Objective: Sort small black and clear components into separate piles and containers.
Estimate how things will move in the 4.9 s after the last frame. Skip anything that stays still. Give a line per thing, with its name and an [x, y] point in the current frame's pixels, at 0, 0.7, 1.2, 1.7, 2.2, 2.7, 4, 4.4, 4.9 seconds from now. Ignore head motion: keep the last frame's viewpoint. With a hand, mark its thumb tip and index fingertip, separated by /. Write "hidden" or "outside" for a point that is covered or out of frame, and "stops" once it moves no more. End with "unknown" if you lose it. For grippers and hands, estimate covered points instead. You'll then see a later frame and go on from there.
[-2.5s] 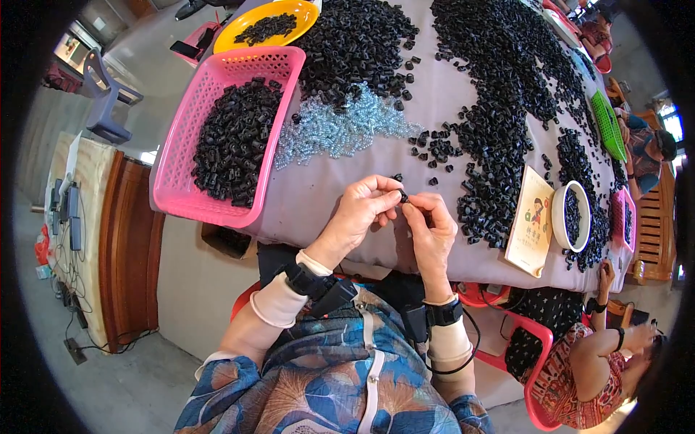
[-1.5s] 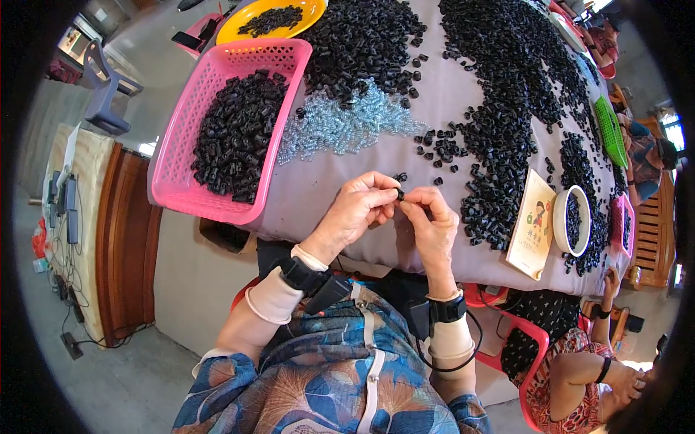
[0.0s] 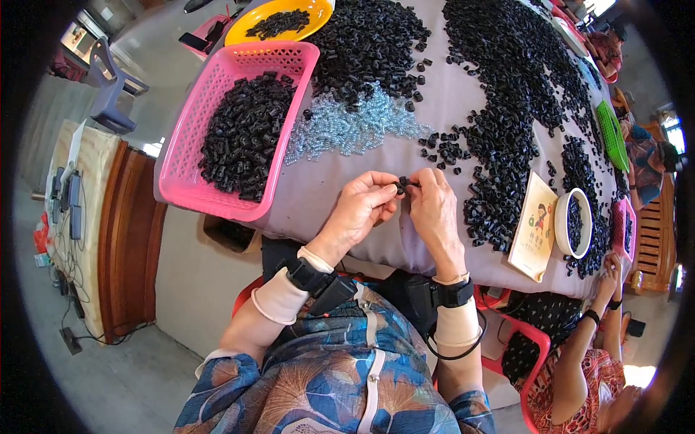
small black plastic housing: [399, 189] [400, 189] [398, 190] [400, 194] [403, 200] [405, 205] hidden hidden hidden
small black plastic cap: [405, 181] [405, 193] [402, 194] [403, 197] [407, 203] [409, 208] hidden hidden hidden
tiny clear blue component: hidden hidden hidden hidden hidden hidden hidden [382, 169] [407, 203]
left hand: [392, 186]/[394, 181] [393, 188]/[397, 182] [393, 189]/[400, 182] [394, 192]/[399, 187] [397, 196]/[395, 186] [399, 202]/[395, 194] [357, 155]/[356, 150] [375, 170]/[373, 166] [405, 203]/[405, 201]
right hand: [417, 186]/[416, 179] [408, 196]/[410, 195] [402, 199]/[408, 198] [398, 201]/[405, 196] [399, 208]/[396, 190] [397, 215]/[397, 200] [400, 202]/[396, 198] [401, 193]/[397, 189] [412, 203]/[409, 206]

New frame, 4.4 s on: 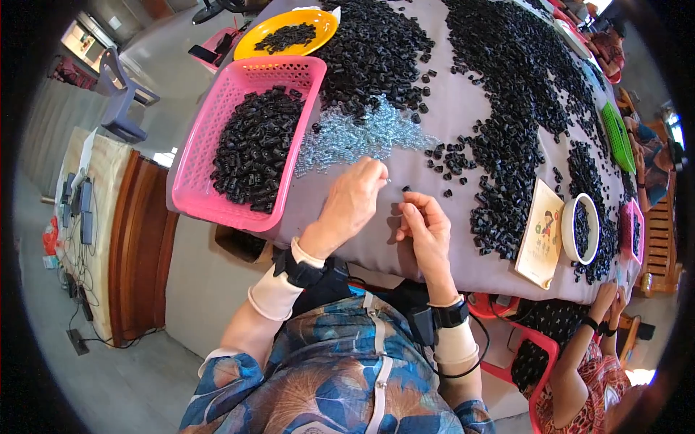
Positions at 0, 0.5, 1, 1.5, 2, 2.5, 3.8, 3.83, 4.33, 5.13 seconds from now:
tiny clear blue component: [389, 180] [414, 213] hidden hidden hidden hidden hidden hidden hidden hidden
left hand: [382, 181]/[380, 178] [412, 213]/[411, 211] [450, 168]/[452, 168] [453, 171]/[453, 168] [455, 169]/[455, 166] [459, 171]/[461, 168] [396, 202]/[401, 197] [394, 201]/[400, 196] [385, 189]/[393, 187] [393, 192]/[399, 190]
right hand: [408, 204]/[404, 199] [419, 213]/[416, 216] [449, 208]/[447, 210] [444, 210]/[445, 211] [440, 211]/[442, 211] [441, 210]/[442, 211] [406, 220]/[405, 198] [405, 219]/[404, 196] [415, 197]/[411, 185] [403, 204]/[406, 201]

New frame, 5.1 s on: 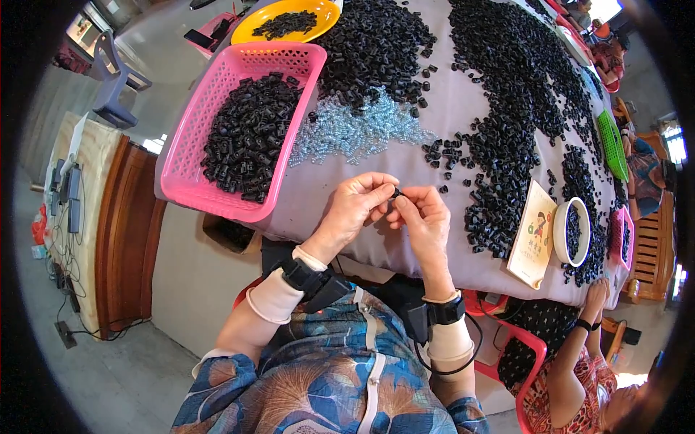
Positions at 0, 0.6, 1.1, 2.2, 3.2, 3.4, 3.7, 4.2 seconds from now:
tiny clear blue component: hidden hidden hidden hidden hidden hidden [372, 159] [413, 195]
left hand: [389, 186]/[395, 184] [389, 190]/[396, 186] [388, 191]/[388, 184] [387, 194]/[389, 184] [366, 158]/[364, 151] [364, 162]/[362, 157] [367, 159]/[365, 157] [410, 194]/[409, 192]
right hand: [399, 198]/[402, 196] [391, 206]/[397, 199] [384, 204]/[385, 188] [384, 208]/[385, 191] [394, 202]/[391, 199] [393, 202]/[390, 199] [394, 198]/[391, 195] [417, 200]/[413, 198]

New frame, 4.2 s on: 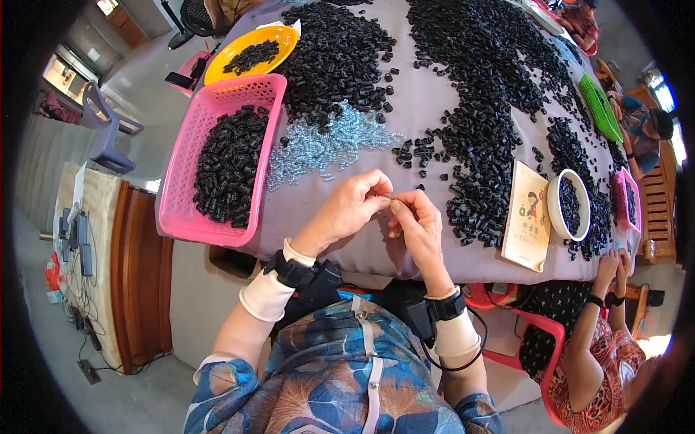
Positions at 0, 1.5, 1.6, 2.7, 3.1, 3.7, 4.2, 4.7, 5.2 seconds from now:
tiny clear blue component: [390, 199] [409, 206] [408, 206] [399, 206] hidden hidden hidden hidden hidden
small black plastic housing: hidden [397, 177] [395, 182] [393, 207] [383, 199] stops
small black plastic piece: hidden hidden hidden hidden hidden [425, 154] [455, 161] [568, 182] hidden
left hand: [386, 199]/[385, 196] [397, 181]/[390, 174] [394, 188]/[386, 180] [392, 214]/[393, 206] [388, 203]/[388, 195] unknown
right hand: [394, 203]/[391, 202] [412, 211]/[411, 205] [412, 211]/[412, 205] [401, 210]/[401, 206] [399, 208]/[391, 193] [432, 160]/[429, 156] [459, 163]/[457, 154] [582, 187]/[576, 184] [425, 199]/[429, 191]

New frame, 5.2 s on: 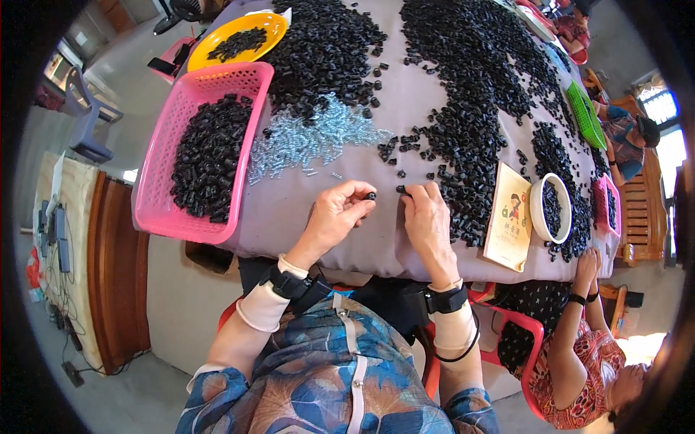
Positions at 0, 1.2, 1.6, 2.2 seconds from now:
small black plastic cap: [401, 189] [375, 205] stops
right hand: [407, 197]/[411, 189] [382, 211]/[381, 198] [378, 214]/[379, 201] [375, 214]/[377, 203]

